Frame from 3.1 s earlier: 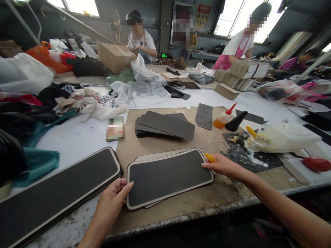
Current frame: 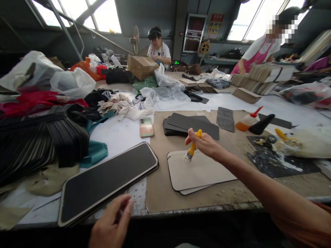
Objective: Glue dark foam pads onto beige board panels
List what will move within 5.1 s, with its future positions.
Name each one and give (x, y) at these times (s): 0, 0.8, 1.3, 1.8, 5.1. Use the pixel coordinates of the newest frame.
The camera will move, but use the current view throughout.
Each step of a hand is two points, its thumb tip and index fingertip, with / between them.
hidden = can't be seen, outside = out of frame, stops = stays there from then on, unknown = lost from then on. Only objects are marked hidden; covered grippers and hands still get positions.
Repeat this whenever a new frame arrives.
yellow-handled glue brush: (193, 147) (241, 155) (220, 167) (197, 170) (288, 134)
beige board panel: (201, 170) (226, 167) (233, 165) (225, 159) hidden
right hand: (188, 129)/(188, 146) (238, 151)/(237, 154) (220, 164)/(218, 165) (193, 173)/(191, 174) (284, 138)/(288, 139)

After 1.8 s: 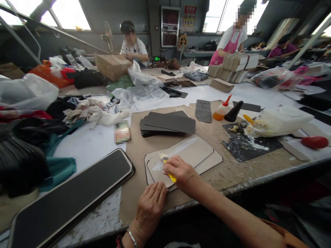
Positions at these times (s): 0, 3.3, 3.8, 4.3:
yellow-handled glue brush: (169, 169) (252, 119) hidden hidden
beige board panel: (180, 158) hidden (182, 164) (169, 172)
right hand: (164, 174)/(163, 176) (250, 122)/(253, 123) unknown

